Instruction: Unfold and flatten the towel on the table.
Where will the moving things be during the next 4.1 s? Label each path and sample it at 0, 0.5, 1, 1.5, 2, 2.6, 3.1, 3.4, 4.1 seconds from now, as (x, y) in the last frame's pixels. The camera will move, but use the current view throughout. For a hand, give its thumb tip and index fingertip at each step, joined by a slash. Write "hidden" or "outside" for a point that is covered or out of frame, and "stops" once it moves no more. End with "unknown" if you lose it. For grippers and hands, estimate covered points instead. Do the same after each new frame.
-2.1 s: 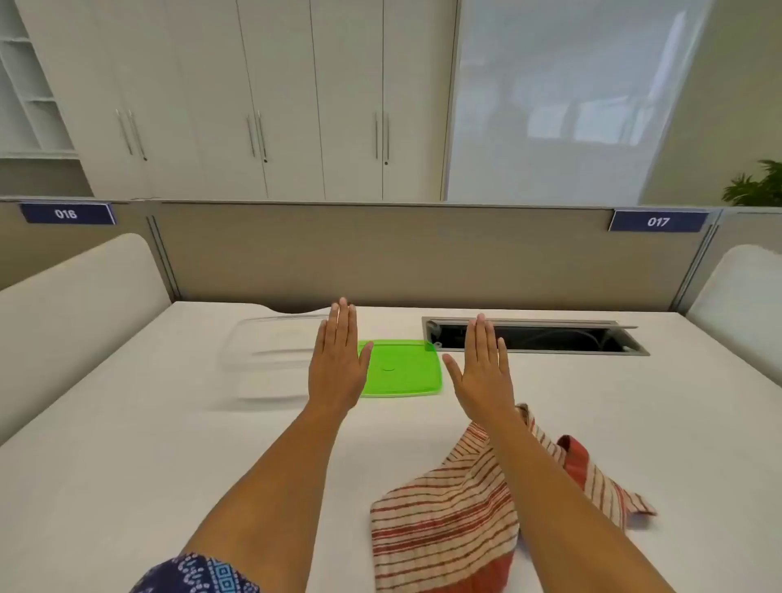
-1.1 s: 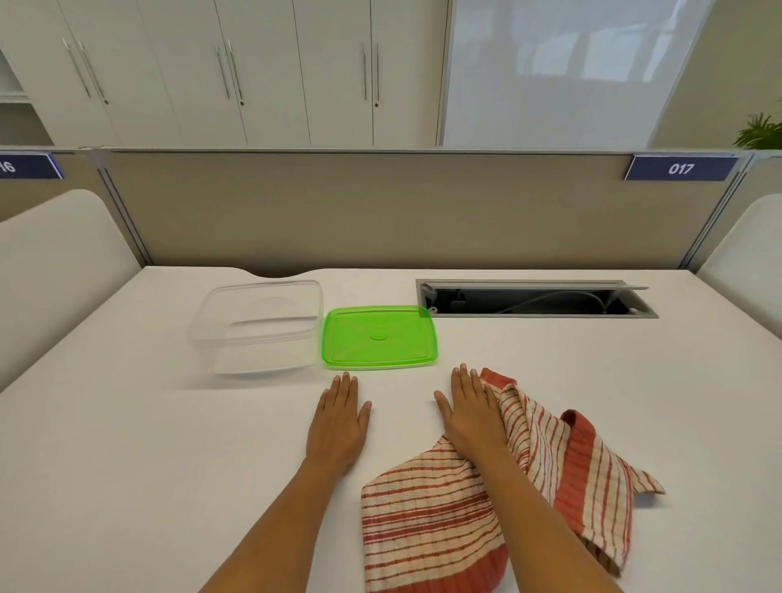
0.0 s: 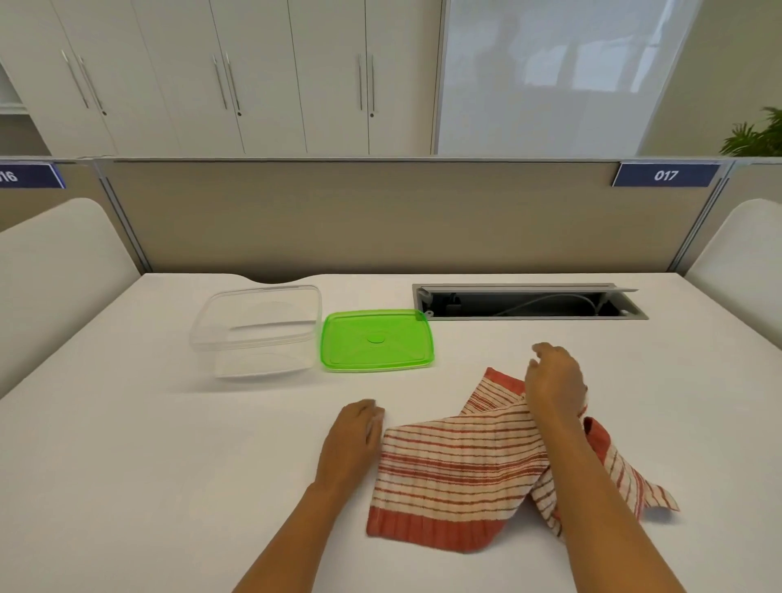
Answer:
red and white striped towel: (507, 462) (508, 472) (485, 380) (472, 396) (497, 392) (491, 337) (454, 364) (451, 380) (450, 401)
left hand: (378, 413)/(380, 402) (401, 449)/(389, 436) (367, 311)/(382, 296) (462, 261)/(471, 241) (443, 263)/(448, 247) (327, 318)/(335, 310) (295, 248)/(291, 246) (395, 230)/(400, 225) (418, 225)/(442, 233)
right hand: (535, 359)/(543, 344) (519, 402)/(535, 410) (559, 284)/(537, 303) (441, 283)/(432, 275) (440, 252)/(438, 209) (764, 97)/(755, 120) (613, 223)/(627, 223) (475, 231)/(482, 219) (438, 223)/(440, 214)

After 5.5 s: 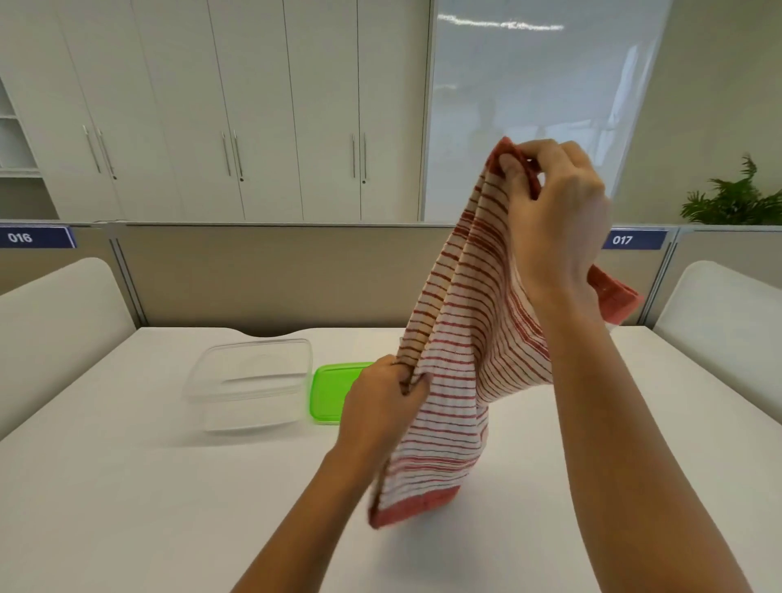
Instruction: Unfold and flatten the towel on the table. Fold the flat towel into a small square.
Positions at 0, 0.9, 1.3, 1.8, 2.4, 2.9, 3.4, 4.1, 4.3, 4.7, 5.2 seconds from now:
red and white striped towel: (470, 336) (431, 395) (415, 491) (416, 502) (416, 510) (415, 510) (412, 506) (413, 512) (415, 510) (425, 478) (433, 426)
left hand: (430, 371)/(418, 377) (266, 344)/(272, 341) (290, 416)/(291, 404) (281, 466)/(271, 475) (283, 453)/(273, 439) (288, 431)/(291, 432) (282, 423)/(285, 423) (321, 461)/(291, 460) (309, 451)/(296, 450) (293, 406)/(295, 393) (280, 379)/(288, 376)
right hand: (515, 148)/(519, 150) (608, 294)/(605, 296) (541, 389)/(539, 393) (536, 461)/(537, 466) (538, 450)/(548, 440) (526, 436)/(528, 423) (528, 423)/(529, 421) (510, 438)/(515, 430) (517, 427)/(519, 425) (546, 400)/(542, 395) (585, 352)/(579, 340)

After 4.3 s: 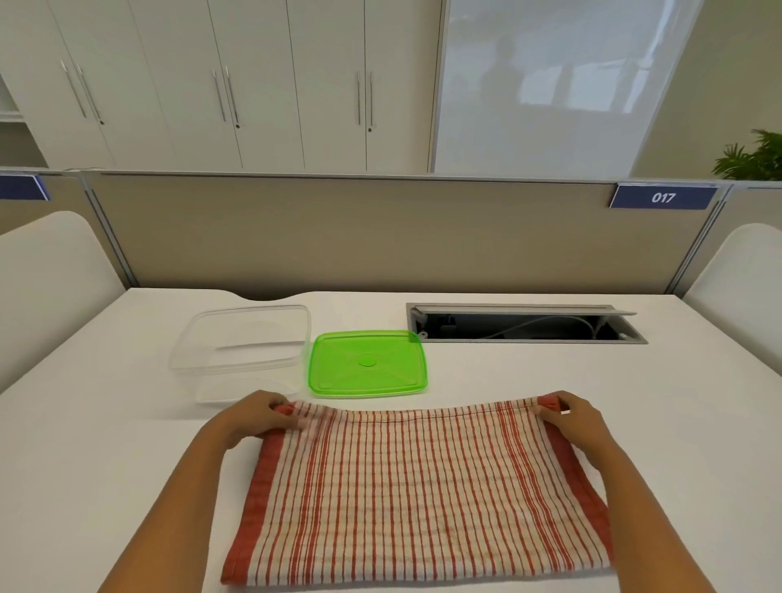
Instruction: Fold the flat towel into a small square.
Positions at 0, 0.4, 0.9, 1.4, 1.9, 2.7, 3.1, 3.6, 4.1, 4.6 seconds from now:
red and white striped towel: (420, 492) (432, 462) (444, 412) (441, 373) (439, 394) (395, 412) (404, 436) (403, 422) (410, 440) (398, 433)
left hand: (307, 429)/(293, 426) (288, 382)/(290, 367) (271, 355)/(280, 352) (230, 310)/(237, 303) (280, 291)/(272, 262) (412, 290)/(416, 272) (418, 287)/(422, 272) (411, 290)/(420, 275) (413, 305)/(422, 308) (410, 301)/(421, 285)
right hand: (534, 407)/(536, 404) (571, 381)/(566, 374) (628, 333)/(621, 318) (669, 317)/(653, 295) (601, 309)/(611, 292) (424, 285)/(428, 267) (431, 288)/(432, 276) (431, 287)/(425, 255) (441, 297)/(438, 272) (433, 299)/(433, 275)

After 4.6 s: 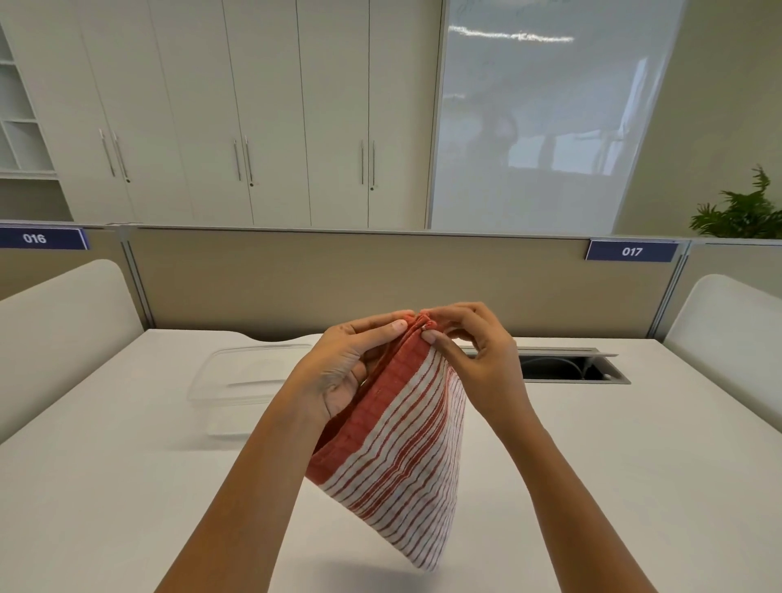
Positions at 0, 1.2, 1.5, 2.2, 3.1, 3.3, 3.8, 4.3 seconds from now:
red and white striped towel: (397, 443) (437, 398) (423, 368) (425, 521) (423, 520) (426, 490) (427, 508) (425, 514)
left hand: (407, 331)/(415, 320) (358, 374)/(367, 371) (353, 345)/(364, 333) (367, 465)/(371, 465) (374, 464)/(367, 461) (370, 434)/(370, 428) (354, 482)/(360, 467) (341, 492)/(353, 489)
right hand: (425, 331)/(425, 312) (490, 325)/(487, 312) (503, 346)/(499, 327) (477, 523)/(462, 483) (461, 476)/(471, 464) (469, 446)/(471, 435) (495, 500)/(496, 491) (519, 516)/(487, 522)

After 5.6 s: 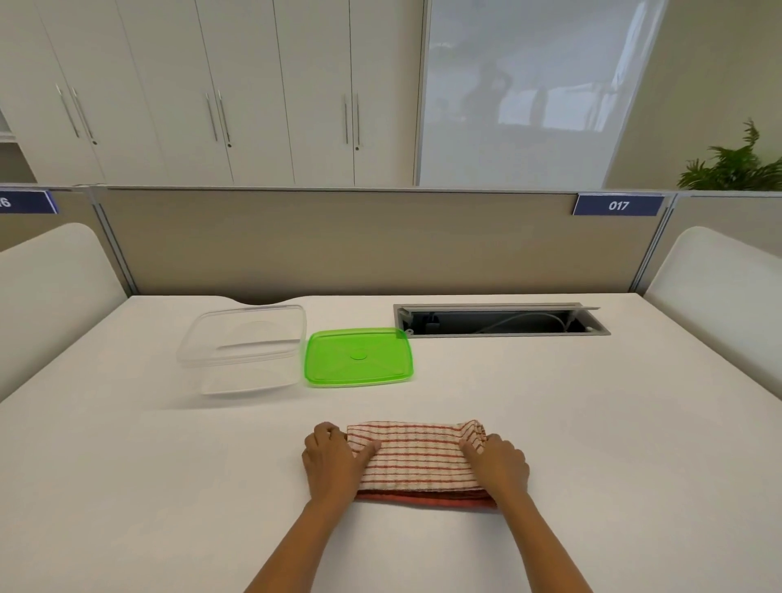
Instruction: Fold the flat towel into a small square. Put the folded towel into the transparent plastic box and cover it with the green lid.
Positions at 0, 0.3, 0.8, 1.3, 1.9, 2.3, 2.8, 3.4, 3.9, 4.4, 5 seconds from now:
red and white striped towel: (418, 462) (415, 440) (378, 405) (280, 321) (249, 346) stops
green plastic lid: (358, 357) (358, 357) (358, 357) (358, 357) (358, 357) (358, 357) (358, 357) (364, 342) (323, 317) (262, 334) (251, 339)
left hand: (374, 437)/(340, 434) (368, 413)/(352, 418) (320, 385)/(312, 369) (223, 313)/(216, 294) (208, 328)/(205, 306) (227, 334)/(222, 342) (235, 335)/(232, 333) (251, 332)/(252, 327) (257, 293)/(267, 306) (192, 309)/(204, 329) (183, 324)/(189, 333)
right hand: (463, 438)/(487, 446) (463, 412)/(467, 415) (429, 396)/(422, 403) (327, 312)/(317, 311) (289, 317)/(287, 305) (270, 326)/(273, 330) (358, 365)/(356, 357) (379, 337)/(371, 333) (341, 259)/(335, 245) (313, 317)/(321, 304) (297, 323)/(313, 309)

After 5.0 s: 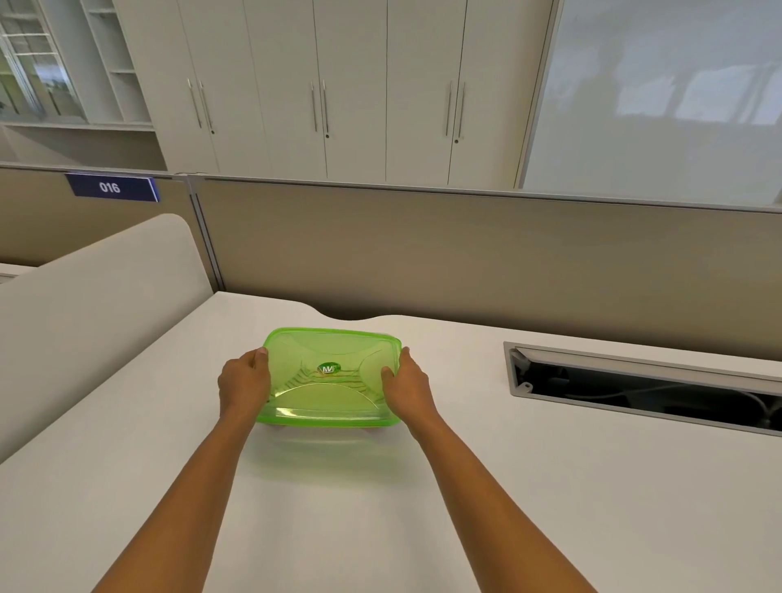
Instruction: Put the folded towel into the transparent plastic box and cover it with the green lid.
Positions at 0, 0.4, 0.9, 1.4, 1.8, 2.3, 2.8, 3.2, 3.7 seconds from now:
left hand: (256, 349)/(263, 358) (256, 342)/(258, 347) (259, 344)/(263, 362) (260, 342)/(263, 343) (268, 334)/(268, 341) (273, 340)/(275, 346) (270, 336)/(266, 345) (261, 337)/(259, 352) (258, 347)/(265, 348)
right hand: (388, 367)/(408, 347) (384, 360)/(395, 350) (377, 358)/(398, 344) (380, 357)/(397, 344) (380, 359)/(398, 346) (380, 359)/(397, 348) (383, 358)/(398, 348) (389, 356)/(408, 350) (395, 374)/(404, 371)

